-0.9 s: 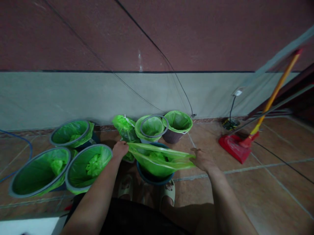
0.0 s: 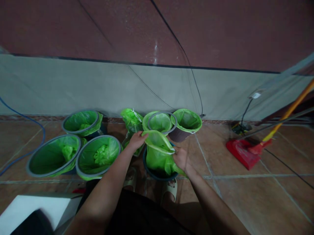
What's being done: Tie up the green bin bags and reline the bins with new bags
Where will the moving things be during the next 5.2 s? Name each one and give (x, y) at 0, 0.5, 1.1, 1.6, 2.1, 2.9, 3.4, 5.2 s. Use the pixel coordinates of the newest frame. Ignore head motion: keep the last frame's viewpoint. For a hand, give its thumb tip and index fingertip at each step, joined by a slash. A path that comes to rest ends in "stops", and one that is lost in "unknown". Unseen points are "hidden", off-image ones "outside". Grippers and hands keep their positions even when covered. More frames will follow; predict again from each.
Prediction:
green drawstring bin bag with rubbish: (160, 155) (162, 158) (167, 159) (167, 161) (165, 158) (159, 163) (162, 162) (163, 164)
left hand: (147, 136)/(147, 137) (154, 145)/(151, 145) (166, 164)/(166, 165) (157, 159)/(160, 160) (154, 140)/(158, 139) (161, 134)/(163, 132) (163, 148)/(167, 149) (164, 152)/(167, 152)
right hand: (173, 155)/(169, 155) (172, 160)/(169, 159) (164, 168)/(165, 161) (178, 156)/(178, 157) (193, 138)/(191, 136) (158, 147)/(159, 145) (164, 138)/(165, 143) (168, 152)/(168, 153)

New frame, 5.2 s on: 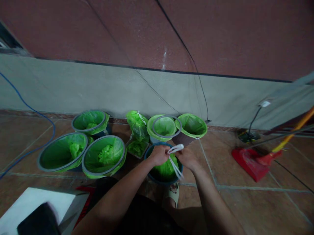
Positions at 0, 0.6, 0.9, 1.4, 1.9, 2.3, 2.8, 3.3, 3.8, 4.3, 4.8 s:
left hand: (169, 155)/(172, 155) (169, 154)/(170, 153) (168, 152)/(168, 154) (167, 152)/(167, 155) (169, 152)/(168, 155) (168, 157)/(167, 160) (170, 148)/(167, 152) (168, 152)/(171, 152) (168, 153)/(170, 147) (165, 151)/(168, 144) (164, 150)/(167, 144)

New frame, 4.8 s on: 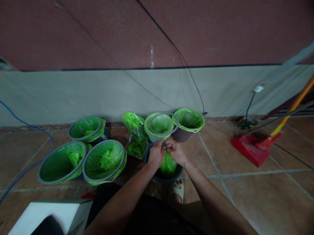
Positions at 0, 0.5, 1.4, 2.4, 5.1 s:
green drawstring bin bag with rubbish: (168, 163) (167, 163) (166, 162) (169, 162) (117, 131)
left hand: (162, 148)/(165, 141) (162, 149)/(166, 149) (156, 159)/(156, 155) (168, 160)/(164, 143) (136, 144)/(136, 139)
right hand: (165, 149)/(163, 146) (166, 148)/(167, 142) (180, 145)/(182, 141) (168, 144)/(167, 138) unknown

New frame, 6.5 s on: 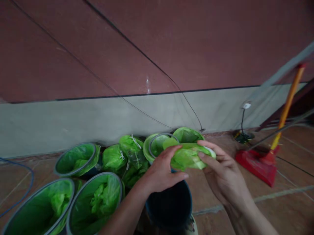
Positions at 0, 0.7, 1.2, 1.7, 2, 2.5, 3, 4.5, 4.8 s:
empty green bin bag: (189, 155) (172, 210) (180, 232) (169, 219) (180, 223) (191, 224) (186, 221) (156, 177) (164, 167)
left hand: (187, 176)/(182, 147) (160, 183)/(157, 183) (172, 179)/(170, 189) (180, 180)/(176, 196) (180, 181)/(179, 195) (189, 195)/(187, 191) (174, 181)/(179, 181) (112, 168)/(109, 170) (102, 166)/(102, 168)
right hand: (196, 150)/(196, 141) (220, 185)/(219, 176) (187, 191)/(183, 192) (184, 192)/(177, 179) (186, 191)/(175, 185) (191, 179)/(192, 191) (192, 182)/(192, 189) (194, 199)/(189, 198) (212, 186)/(206, 184)

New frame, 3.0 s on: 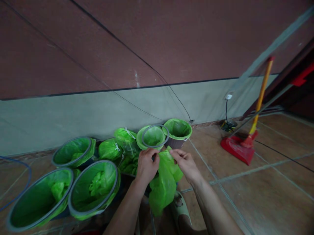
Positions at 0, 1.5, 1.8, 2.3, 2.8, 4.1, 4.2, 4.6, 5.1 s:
empty green bin bag: (164, 180) (142, 152) (149, 144) (184, 137) (177, 172) (234, 211) (237, 212) outside outside
left hand: (157, 155)/(161, 155) (103, 142)/(102, 145) (96, 142)/(95, 146) (98, 137)/(101, 138) (107, 170)/(106, 168) outside outside outside outside
right hand: (169, 151)/(170, 158) (175, 170)/(172, 170) (188, 158)/(185, 158) (272, 159)/(260, 149) outside outside outside outside outside

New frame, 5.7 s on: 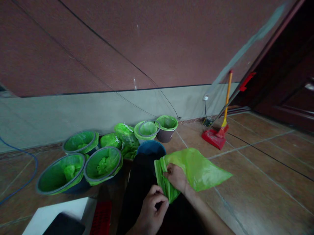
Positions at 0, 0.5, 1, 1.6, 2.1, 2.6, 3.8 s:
empty green bin bag: (190, 171) (184, 168) (172, 171) (182, 174) (184, 182) (183, 178) (162, 167)
left hand: (169, 200)/(171, 208) (145, 173)/(143, 181) (133, 170)/(130, 175) (131, 205)/(123, 219) (146, 183)/(143, 175) unknown
right hand: (166, 173)/(166, 173) (185, 160)/(189, 154) (192, 175)/(192, 171) (152, 173)/(154, 161) (169, 168)/(168, 160) (180, 165)/(176, 157) (212, 163)/(206, 143)

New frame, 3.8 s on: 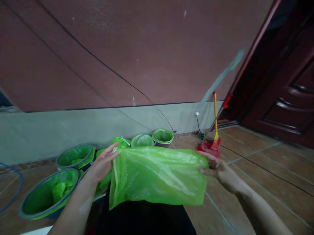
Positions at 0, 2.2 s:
empty green bin bag: (158, 176) (143, 159)
left hand: (119, 153)/(121, 143) (136, 146)/(135, 145)

